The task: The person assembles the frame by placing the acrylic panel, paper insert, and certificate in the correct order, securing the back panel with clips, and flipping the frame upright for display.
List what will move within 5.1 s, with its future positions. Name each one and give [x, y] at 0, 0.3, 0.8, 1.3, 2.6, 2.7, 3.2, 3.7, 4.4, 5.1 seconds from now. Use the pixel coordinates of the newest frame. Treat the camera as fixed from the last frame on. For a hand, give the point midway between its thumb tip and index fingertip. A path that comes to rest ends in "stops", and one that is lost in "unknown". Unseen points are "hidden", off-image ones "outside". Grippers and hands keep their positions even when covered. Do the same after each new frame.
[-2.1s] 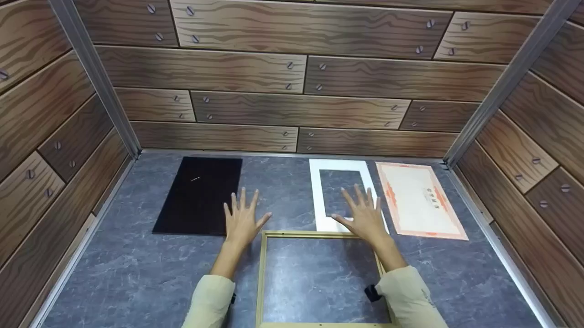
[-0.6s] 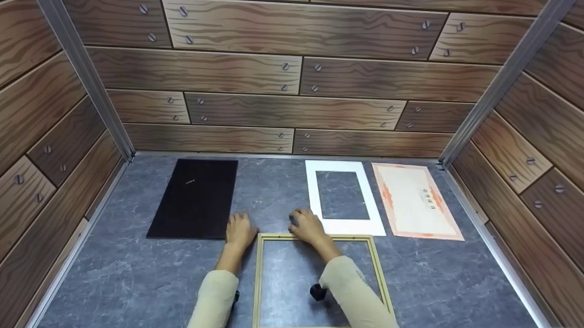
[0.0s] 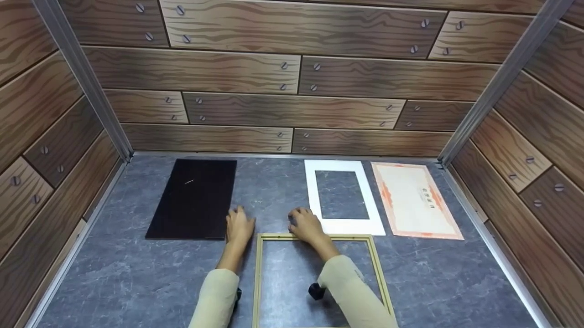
clear acrylic panel: [270, 196] [270, 196] [271, 194] [271, 191] [277, 200] [277, 201] [287, 212] [293, 235] [316, 258] [319, 274]
left hand: [258, 216] [251, 213] [253, 216] [252, 215] [274, 237] [275, 238] [277, 237] [245, 219] [269, 237] [269, 267]
right hand: [298, 223] [298, 224] [297, 222] [310, 210] [314, 231] [316, 233] [333, 239] [360, 251] [379, 264] [384, 267]

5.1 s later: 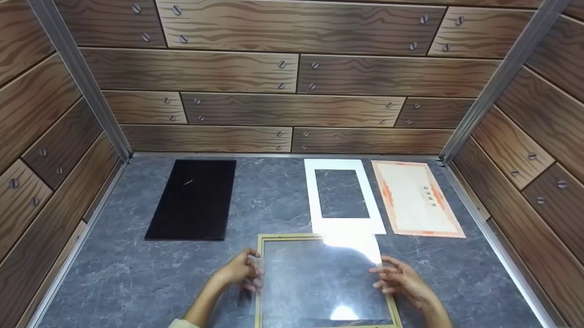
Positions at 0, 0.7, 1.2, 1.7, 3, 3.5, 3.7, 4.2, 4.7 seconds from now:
left hand: [268, 267] [272, 273] [271, 273] [272, 274] [275, 290] [279, 295] [277, 298] [272, 302] [273, 301]
right hand: [385, 266] [387, 274] [389, 274] [389, 275] [388, 275] [388, 276] [388, 273] [391, 235] [389, 227]

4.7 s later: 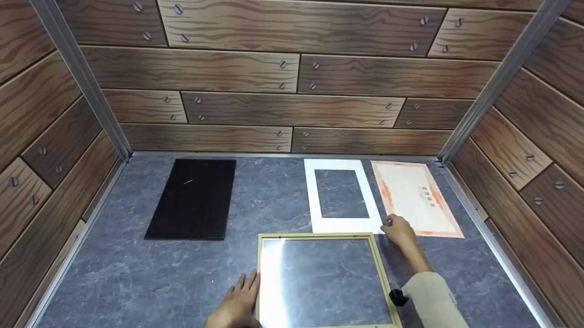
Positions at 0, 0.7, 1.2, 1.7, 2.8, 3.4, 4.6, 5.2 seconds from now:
white paper mat insert: [340, 194] [340, 194] [340, 194] [342, 192] [343, 187] [346, 185] [342, 212] [339, 232]
right hand: [389, 227] [381, 224] [380, 228] [388, 220] [392, 216] [391, 214] [408, 228] [408, 235]

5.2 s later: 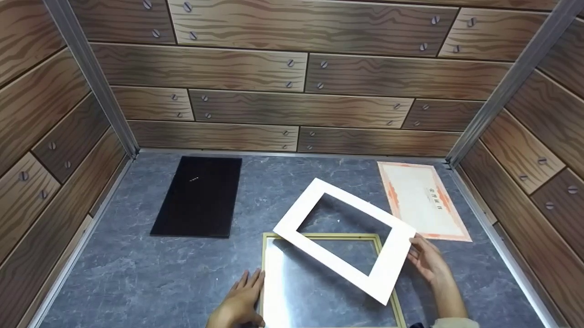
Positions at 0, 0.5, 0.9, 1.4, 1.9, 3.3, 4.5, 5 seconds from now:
white paper mat insert: [344, 233] [346, 248] [348, 253] [347, 262] [344, 270] [334, 277] [328, 278] [328, 279]
right hand: [414, 238] [414, 246] [416, 248] [413, 249] [406, 250] [388, 246] [383, 246] [383, 249]

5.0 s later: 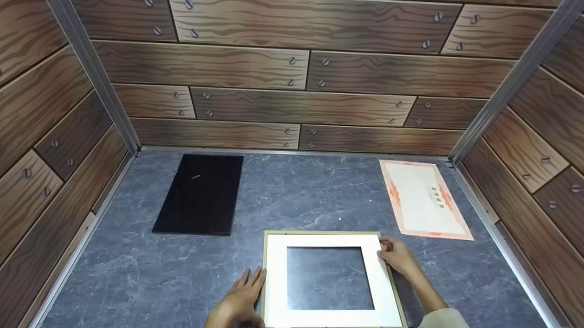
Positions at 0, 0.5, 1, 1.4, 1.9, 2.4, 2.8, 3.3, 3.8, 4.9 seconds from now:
clear acrylic panel: [328, 278] [328, 278] [328, 278] [328, 278] [328, 278] [328, 277] [326, 275] [324, 266] stops
white paper mat insert: [328, 277] [328, 278] [328, 277] [328, 278] [328, 278] [328, 277] [326, 275] [324, 266] stops
light wooden picture frame: [328, 278] [328, 278] [328, 278] [328, 278] [328, 278] [328, 277] [326, 275] [325, 267] stops
right hand: [384, 247] [385, 248] [384, 265] [392, 295] [393, 296] [393, 295] [392, 289] [386, 282] [386, 279] [446, 237]

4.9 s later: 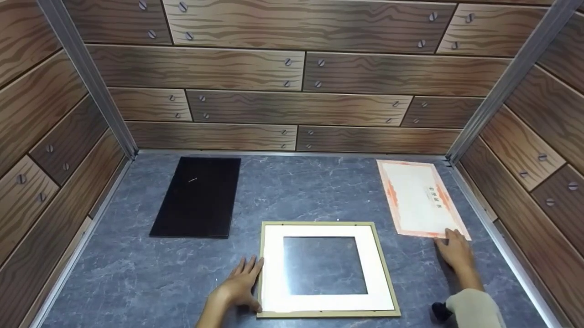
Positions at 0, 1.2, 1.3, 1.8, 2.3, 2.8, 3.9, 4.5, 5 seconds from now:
orange-bordered certificate: [420, 199] [418, 206] [419, 207] [415, 206] [414, 206] [411, 207] [417, 214] stops
right hand: [445, 236] [440, 247] [440, 248] [426, 246] [412, 246] [412, 244] [405, 245] stops

